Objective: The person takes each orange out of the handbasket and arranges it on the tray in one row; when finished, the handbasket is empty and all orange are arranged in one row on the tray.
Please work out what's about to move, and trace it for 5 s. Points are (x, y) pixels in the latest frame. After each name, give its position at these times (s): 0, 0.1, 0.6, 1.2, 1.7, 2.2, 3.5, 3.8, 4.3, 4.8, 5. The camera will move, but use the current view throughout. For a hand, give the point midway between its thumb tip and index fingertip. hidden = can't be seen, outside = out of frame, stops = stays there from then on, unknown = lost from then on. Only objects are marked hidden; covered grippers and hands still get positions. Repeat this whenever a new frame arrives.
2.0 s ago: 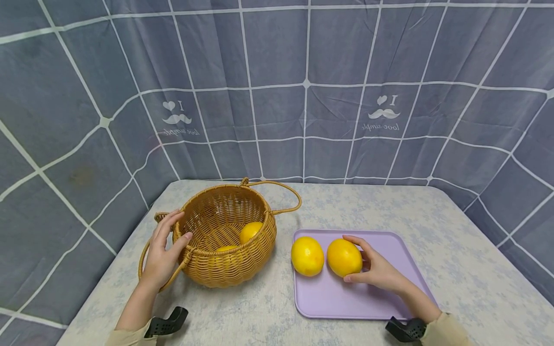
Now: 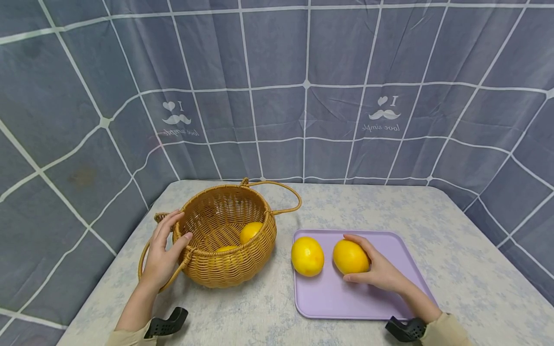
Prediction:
orange: (351, 258) (351, 258) (352, 257) (346, 256) (342, 259) (340, 259) (334, 266) stops
right hand: (341, 256) (342, 255) (342, 256) (338, 254) (333, 257) (332, 256) (292, 206) (268, 197) (235, 199) (218, 211) (216, 216)

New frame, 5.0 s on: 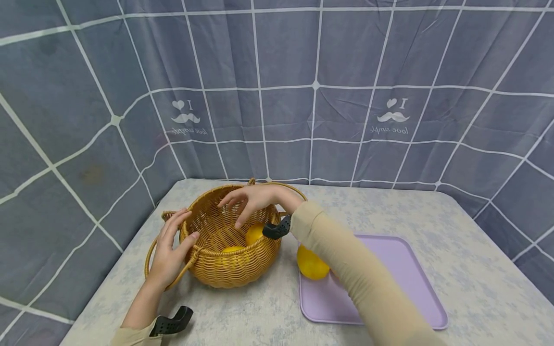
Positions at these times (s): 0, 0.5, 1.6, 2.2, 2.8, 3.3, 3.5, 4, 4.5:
right hand: (223, 217) (224, 223) (236, 239) (242, 240) (244, 240) (241, 240) (243, 241) stops

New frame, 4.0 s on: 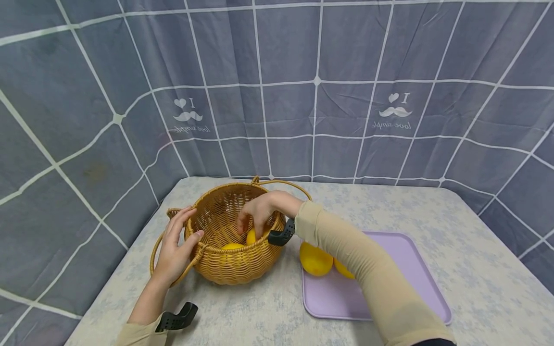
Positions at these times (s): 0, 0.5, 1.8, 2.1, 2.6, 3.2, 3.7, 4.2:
orange: (255, 235) (254, 235) (247, 222) (251, 219) (255, 208) (282, 197) (324, 205) (360, 218)
right hand: (246, 238) (248, 238) (238, 224) (242, 217) (251, 201) (280, 190) (324, 198) (362, 210)

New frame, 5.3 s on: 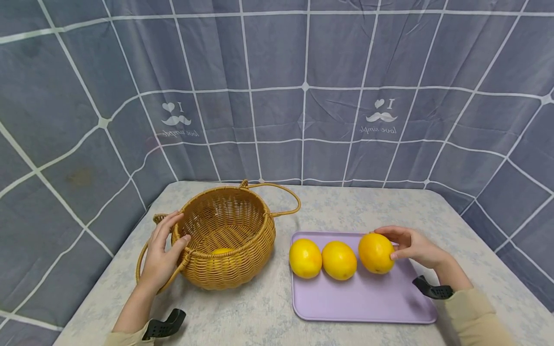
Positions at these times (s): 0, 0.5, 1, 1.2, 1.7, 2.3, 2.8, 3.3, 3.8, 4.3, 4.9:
right hand: (380, 244) (378, 250) (374, 250) (373, 250) (369, 255) (369, 254) (372, 240) (340, 207) (293, 186) (247, 175) (206, 182)

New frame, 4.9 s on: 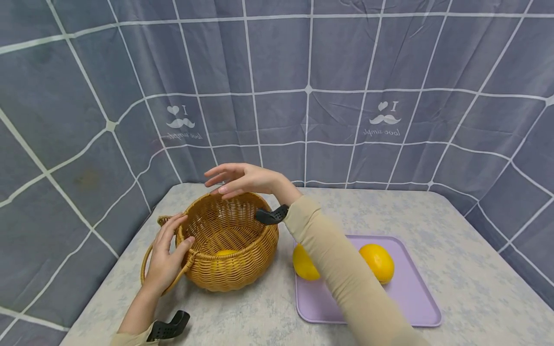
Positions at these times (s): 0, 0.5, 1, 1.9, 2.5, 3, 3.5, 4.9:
right hand: (211, 184) (199, 206) (199, 220) (207, 246) (216, 253) (216, 253) (218, 250) (209, 248)

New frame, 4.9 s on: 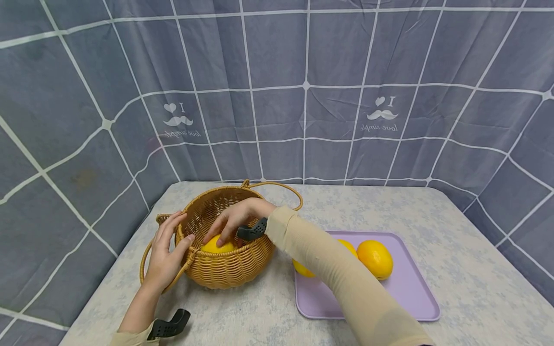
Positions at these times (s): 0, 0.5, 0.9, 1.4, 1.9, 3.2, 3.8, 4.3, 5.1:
orange: (218, 246) (217, 243) (217, 244) (207, 237) (206, 221) (295, 188) (352, 190) (394, 209) (412, 241)
right hand: (208, 244) (209, 243) (209, 242) (202, 231) (205, 215) (299, 185) (359, 188) (401, 208) (418, 239)

